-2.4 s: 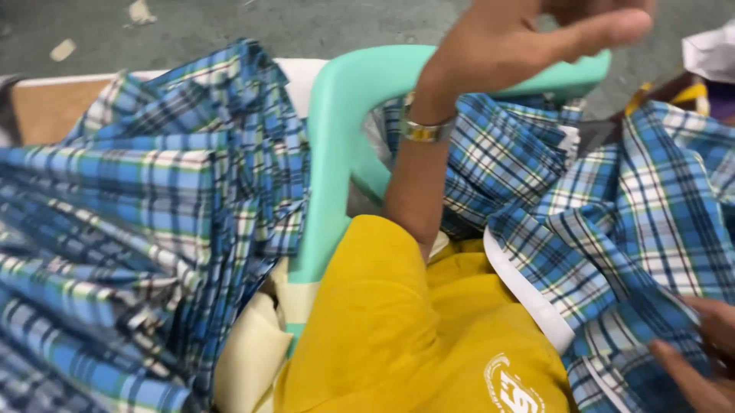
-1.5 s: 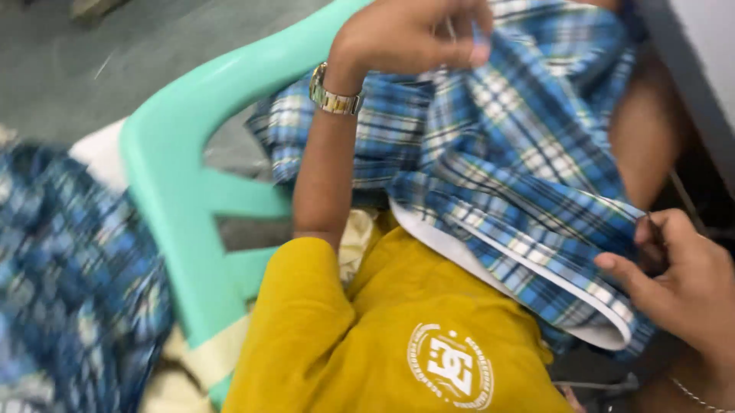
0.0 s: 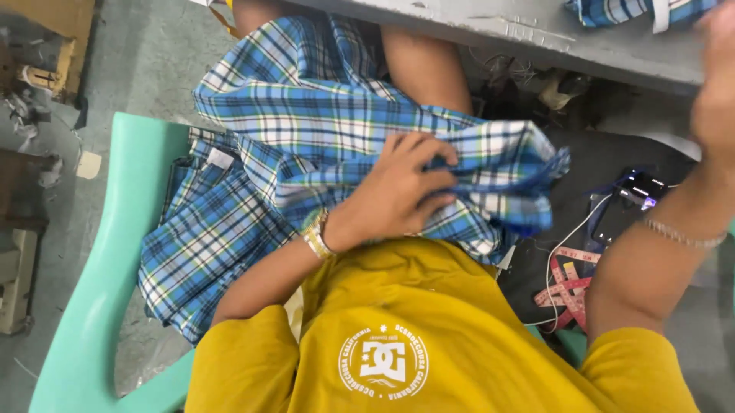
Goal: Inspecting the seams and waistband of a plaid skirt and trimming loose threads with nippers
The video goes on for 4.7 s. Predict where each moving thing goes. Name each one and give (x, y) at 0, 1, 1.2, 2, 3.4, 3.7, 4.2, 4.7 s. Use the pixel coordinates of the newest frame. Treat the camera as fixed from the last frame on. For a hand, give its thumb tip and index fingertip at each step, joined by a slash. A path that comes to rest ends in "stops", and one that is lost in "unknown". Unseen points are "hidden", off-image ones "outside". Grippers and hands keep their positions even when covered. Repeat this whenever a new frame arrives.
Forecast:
blue plaid skirt: (367, 143) (371, 136) (365, 141) (346, 134) (361, 126) stops
left hand: (455, 201)/(449, 190) (423, 153)/(416, 140) (411, 153)/(405, 139) (493, 138)/(496, 115) (461, 173)/(458, 179) (455, 173)/(455, 181) (458, 180)/(452, 185) (462, 185)/(452, 189)
right hand: (727, 46)/(696, 18) (583, 62)/(574, 59) (566, 75)/(559, 83) (511, 149)/(513, 137) (482, 179)/(485, 169) (490, 173)/(506, 191) (488, 173)/(495, 188) (490, 176)/(493, 191)

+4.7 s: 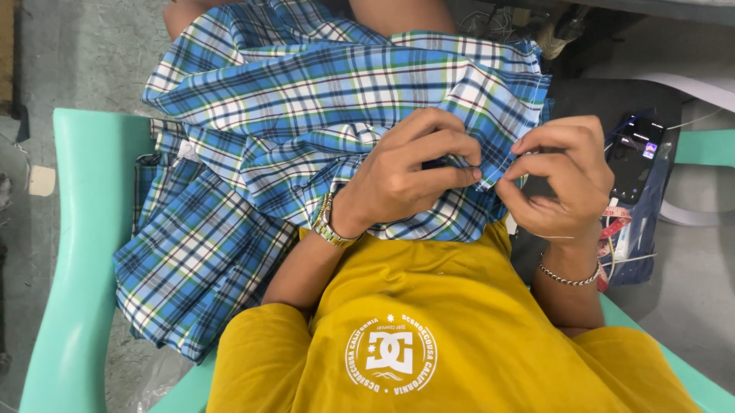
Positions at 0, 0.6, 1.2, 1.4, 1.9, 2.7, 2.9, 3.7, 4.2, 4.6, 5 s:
left hand: (481, 171)/(467, 177) (484, 175)/(469, 182) (487, 176)/(467, 184) (481, 168)/(477, 174) (496, 166)/(470, 200) (494, 181)/(434, 197) (492, 183)/(429, 200) (489, 182)/(430, 199) (490, 185)/(427, 201) (492, 193)/(420, 203) (487, 193)/(431, 202)
right hand: (504, 155)/(510, 171) (505, 165)/(508, 181) (505, 168)/(510, 180) (505, 173)/(514, 160) (499, 165)/(505, 167) (531, 153)/(522, 170) (564, 139)/(560, 154) (559, 192)/(552, 208) (500, 166)/(504, 170) (570, 152)/(570, 161) (509, 155)/(514, 155)

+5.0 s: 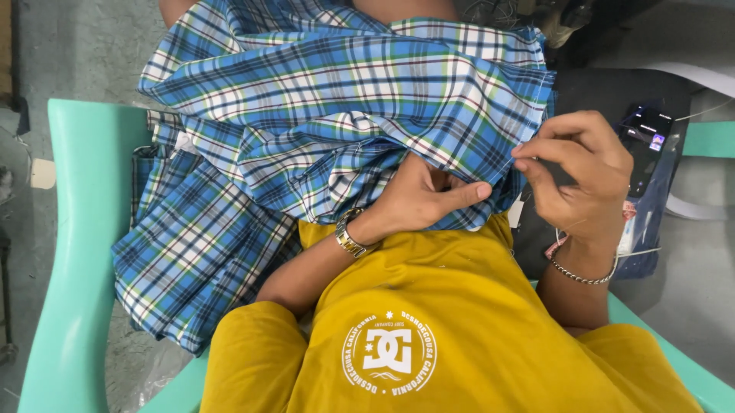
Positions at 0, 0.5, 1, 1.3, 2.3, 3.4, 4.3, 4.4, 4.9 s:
left hand: (490, 188)/(432, 197) (489, 191)/(427, 198) (485, 191)/(426, 203) (486, 190)/(429, 204) (485, 195)/(433, 209) (484, 199)/(418, 210) (481, 196)/(442, 205) (482, 195)/(439, 207) (469, 204)/(419, 193)
right hand: (513, 149)/(518, 149) (532, 150)/(525, 163) (523, 143)/(510, 162) (521, 151)/(520, 151) (556, 148)/(554, 154) (505, 161)/(503, 166) (499, 173)/(505, 177) (503, 167)/(509, 181) (550, 135)/(549, 116)

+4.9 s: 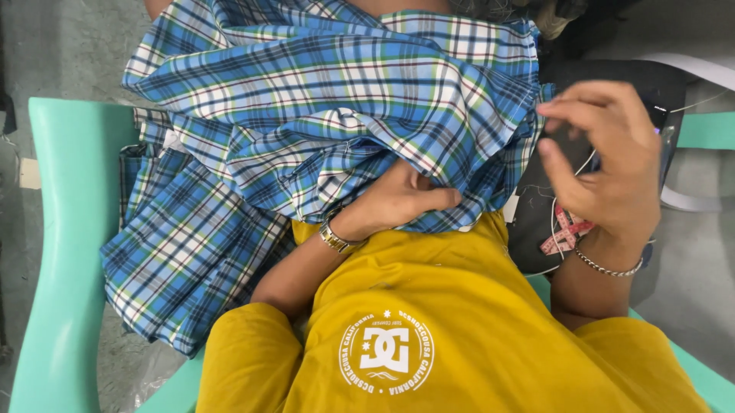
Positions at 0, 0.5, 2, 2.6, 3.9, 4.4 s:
blue plaid skirt: (342, 106) (347, 106) (369, 93) (366, 80) (389, 97) (386, 86)
left hand: (463, 199)/(413, 189) (492, 195)/(460, 169) (283, 58)/(327, 53) (435, 77)/(469, 122) (453, 146)/(448, 149) (439, 150)/(438, 137)
right hand: (546, 129)/(544, 109) (491, 126)/(497, 149) (640, 24)/(651, 76) (536, 89)/(530, 94) (493, 139)/(491, 141) (565, 148)/(535, 157)

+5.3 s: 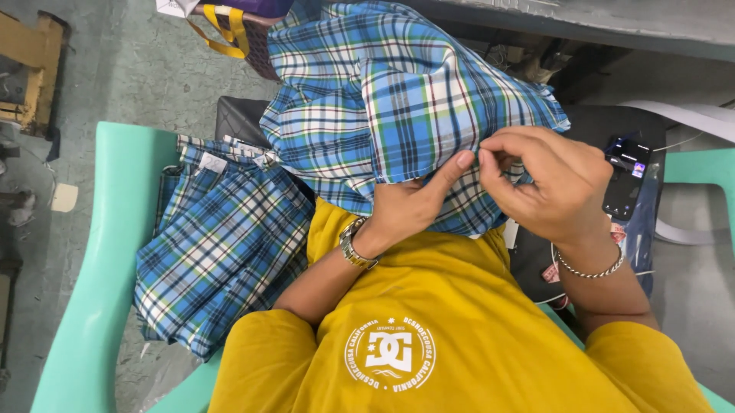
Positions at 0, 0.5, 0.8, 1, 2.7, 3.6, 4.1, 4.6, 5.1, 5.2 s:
left hand: (415, 176)/(461, 156) (458, 159)/(436, 189) (408, 175)/(461, 154) (396, 171)/(465, 159) (450, 175)/(468, 154) (443, 157)/(450, 150) (443, 168)/(449, 149) (446, 156)/(447, 156) (447, 160)/(450, 156) (448, 162)/(453, 156)
right hand: (483, 145)/(488, 145) (511, 130)/(524, 150) (485, 144)/(489, 145) (478, 147)/(485, 151) (514, 145)/(513, 151) (482, 146)/(485, 148) (496, 147)/(495, 153) (480, 151)/(485, 154) (465, 177)/(481, 152) (476, 157)/(482, 162)

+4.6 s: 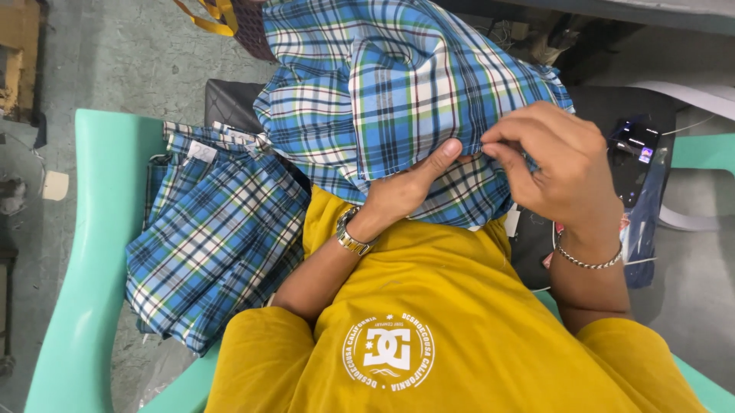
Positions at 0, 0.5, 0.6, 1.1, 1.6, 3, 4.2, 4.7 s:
left hand: (449, 143)/(449, 142) (450, 147)/(452, 142) (451, 150)/(456, 141) (448, 132)/(445, 161) (454, 172)/(465, 144) (439, 165)/(472, 157) (440, 163)/(474, 158) (445, 186)/(465, 152)
right hand: (486, 139)/(492, 142) (470, 167)/(487, 140) (482, 145)/(488, 150) (490, 139)/(510, 129) (502, 145)/(507, 145) (504, 139)/(508, 149) (501, 139)/(506, 150) (529, 145)/(536, 151)

